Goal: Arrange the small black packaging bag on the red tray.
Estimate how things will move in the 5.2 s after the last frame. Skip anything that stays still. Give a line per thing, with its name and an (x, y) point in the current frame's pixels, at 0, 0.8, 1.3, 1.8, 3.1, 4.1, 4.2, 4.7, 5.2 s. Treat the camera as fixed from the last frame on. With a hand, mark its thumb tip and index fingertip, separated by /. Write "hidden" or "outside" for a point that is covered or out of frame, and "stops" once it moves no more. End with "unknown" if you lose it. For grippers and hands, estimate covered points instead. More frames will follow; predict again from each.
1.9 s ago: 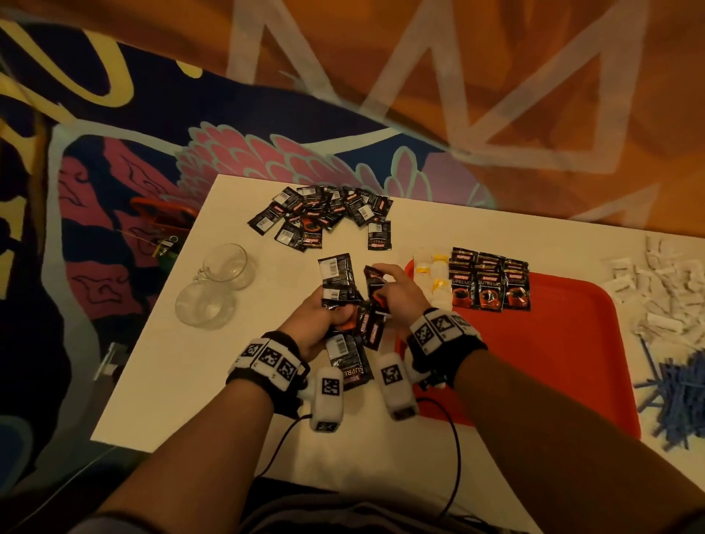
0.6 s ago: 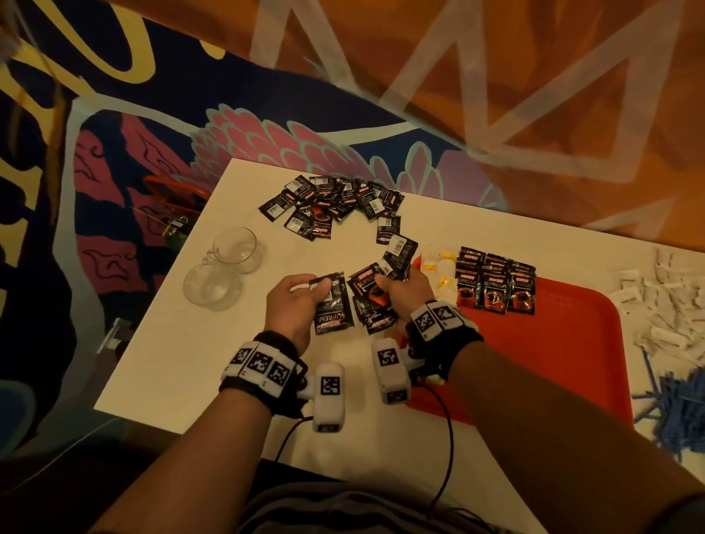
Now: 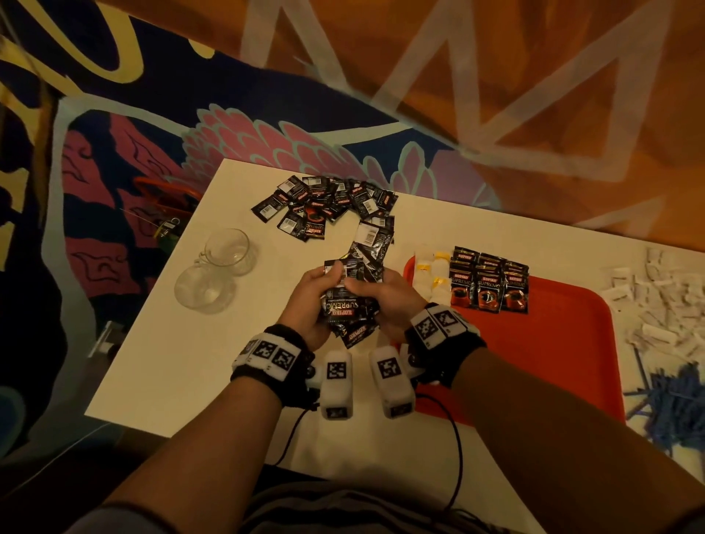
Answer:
bunch of black sachets: (352, 302) (344, 303) (351, 295) (395, 314) (509, 303) (521, 297) (523, 293) (524, 301) (529, 284)
black coffee sachet: (370, 239) (383, 232) (358, 261) hidden hidden hidden hidden hidden hidden
left hand: (346, 264)/(349, 271) (349, 286)/(364, 280) (356, 268)/(371, 274) (413, 280)/(427, 275) (519, 252)/(551, 264) (542, 274)/(534, 262) (531, 257)/(545, 265) (519, 271)/(549, 273) (518, 261)/(521, 258)
right hand: (343, 284)/(339, 271) (386, 226)/(387, 222) (350, 268)/(358, 236) (409, 374)/(364, 264) (500, 342)/(499, 259) (512, 352)/(509, 253) (507, 341)/(517, 256) (516, 343)/(512, 264) (518, 334)/(527, 248)

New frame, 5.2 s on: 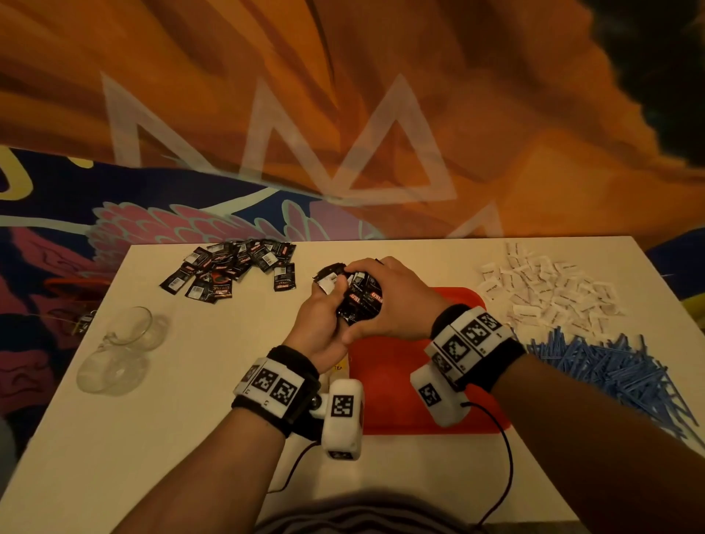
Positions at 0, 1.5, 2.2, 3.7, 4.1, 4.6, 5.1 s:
bunch of black sachets: (356, 295) (363, 303) (370, 295) (330, 332) (309, 328) (282, 338) (244, 340)
left hand: (343, 279)/(357, 276) (376, 276)/(390, 278) (357, 263)/(390, 277) (318, 289)/(350, 314) (308, 297)/(333, 310) (284, 296)/(309, 308) (257, 328)/(258, 320)
right hand: (343, 336)/(345, 268) (353, 343)/(343, 268) (351, 314)/(352, 269) (335, 349)/(338, 297) (301, 363)/(289, 296) (273, 369)/(262, 299) (316, 309)/(311, 297)

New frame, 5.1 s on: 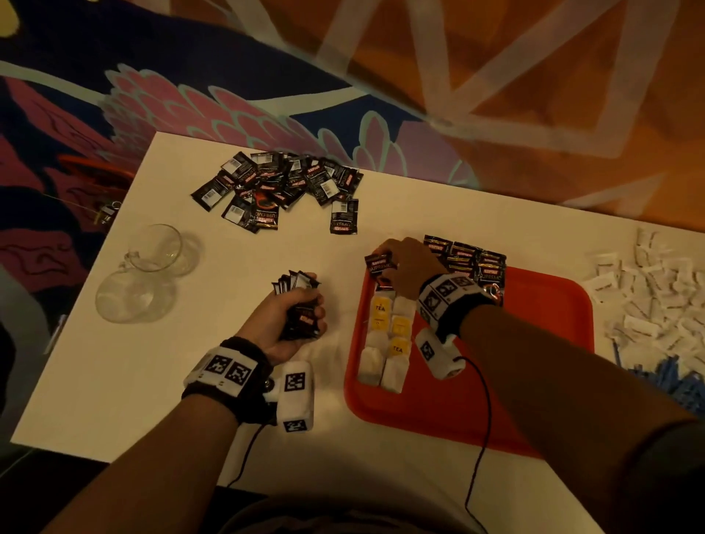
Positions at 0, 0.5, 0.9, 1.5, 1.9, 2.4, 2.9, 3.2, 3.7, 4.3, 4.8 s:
bunch of black sachets: (298, 307) (288, 312) (350, 274) (442, 304) (429, 306) (422, 317) (411, 330) (422, 336) (463, 346) (514, 365) (478, 369)
black coffee sachet: (380, 264) (380, 265) (397, 266) (471, 312) (454, 317) (486, 292) (485, 293) (486, 298) (493, 296) stops
black coffee sachet: hidden hidden hidden hidden hidden hidden hidden hidden (507, 337) (546, 347) (515, 349)
left hand: (317, 296)/(317, 283) (305, 311)/(307, 280) (380, 261)/(367, 258) (473, 295)/(468, 281) (448, 298)/(450, 286) (440, 290)/(446, 305) (424, 319)/(424, 297) (438, 327)/(439, 308) (494, 326)/(487, 307) (561, 333)/(527, 315) (516, 318)/(506, 325)
right hand: (384, 272)/(379, 254) (379, 277)/(381, 255) (390, 286)/(396, 254) (463, 329)/(466, 323) (467, 337)/(459, 339) (497, 308)/(499, 303) (495, 308)/(508, 302) (506, 309)/(519, 305) (514, 339)/(514, 327) (554, 362)/(555, 351) (515, 359)/(516, 353)

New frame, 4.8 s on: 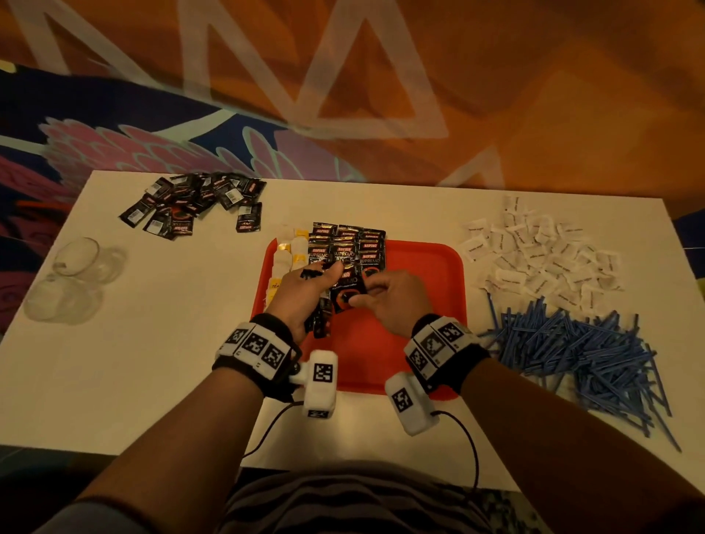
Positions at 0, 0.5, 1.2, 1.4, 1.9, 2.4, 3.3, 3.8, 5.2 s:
bunch of black sachets: (318, 308) (253, 299) (236, 296) (243, 293) (278, 288) (281, 295) (303, 299) (300, 281) (291, 279)
black coffee sachet: (348, 288) (331, 273) (320, 270) (319, 269) (316, 263) stops
black coffee sachet: hidden hidden hidden hidden hidden (329, 259) (329, 277) (352, 277) (340, 269)
left hand: (341, 261)/(341, 271) (264, 266)/(269, 268) (245, 263)/(251, 267) (247, 261)/(261, 264) (289, 274)/(295, 267) (298, 268)/(302, 264) (321, 252)/(325, 264) (305, 279)/(315, 263) (305, 267)/(314, 248)
right hand: (351, 298)/(353, 293) (336, 280)/(343, 276) (323, 275)/(334, 270) (325, 277)/(335, 270) (296, 272)/(304, 269) (345, 258)/(329, 248) (340, 278)/(339, 272) (359, 277)/(364, 277) (346, 260)/(352, 263)

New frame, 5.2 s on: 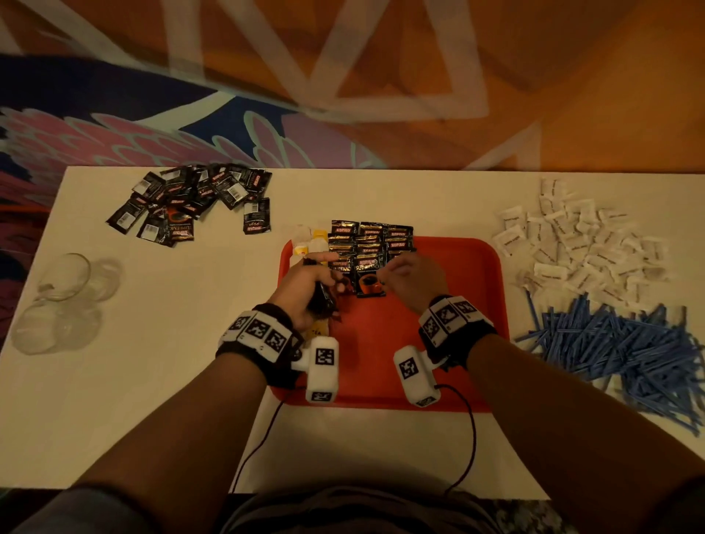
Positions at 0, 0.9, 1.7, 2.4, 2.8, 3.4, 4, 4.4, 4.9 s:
bunch of black sachets: (319, 296) (355, 315) (374, 291) hidden hidden hidden hidden hidden hidden
black coffee sachet: hidden (387, 297) (412, 281) (400, 281) (400, 290) (399, 278) stops
left hand: (335, 282)/(341, 258) (373, 280)/(379, 270) (376, 299)/(375, 266) (361, 324)/(371, 277) (364, 324)/(373, 278) (368, 319)/(379, 281) (377, 308)/(385, 281) (375, 310)/(386, 283) (370, 318)/(373, 279)
right hand: (377, 268)/(384, 272) (387, 308)/(395, 299) (416, 289)/(424, 287) (408, 282)/(419, 277) (405, 282)/(419, 276) (407, 269)/(416, 264) (395, 261)/(409, 268) (400, 261)/(415, 266) (411, 261)/(425, 268)

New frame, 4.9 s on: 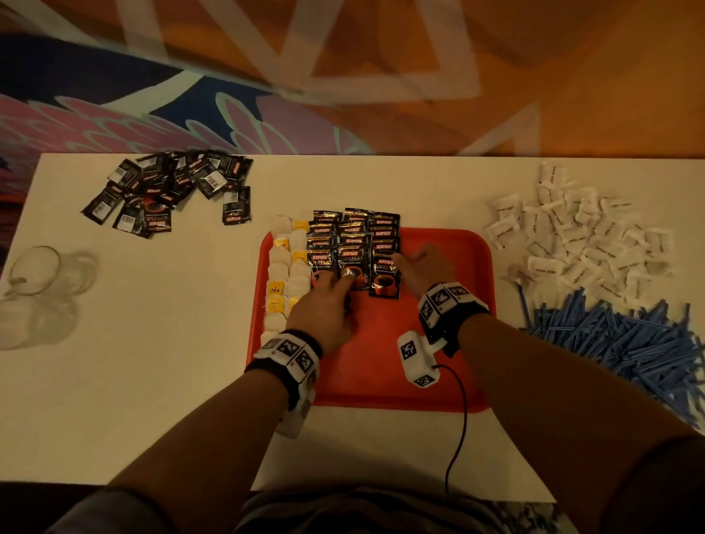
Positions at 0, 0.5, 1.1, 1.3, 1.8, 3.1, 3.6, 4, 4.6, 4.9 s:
bunch of black sachets: hidden (335, 302) (340, 329) (349, 325) (361, 328) (212, 331) (224, 320) (280, 306) (289, 325) (289, 310)
black coffee sachet: hidden hidden (375, 311) (388, 299) (389, 307) (323, 282) (323, 281) (309, 276) hidden hidden
left hand: (351, 314)/(354, 274) (347, 291)/(347, 274) (370, 289)/(366, 301) (373, 286)/(369, 288) (367, 273)/(376, 281) (225, 296)/(227, 298) (233, 312)/(243, 286) (291, 294)/(291, 277) (308, 263)/(318, 291) (320, 285)/(316, 286)
right hand: (396, 254)/(411, 261) (353, 291)/(365, 281) (399, 297)/(384, 298) (397, 299)/(401, 283) (394, 312)/(394, 302) (329, 289)/(340, 286) (331, 287)/(345, 277) (300, 293)/(307, 289) (345, 287)/(335, 283) (349, 300)/(345, 286)

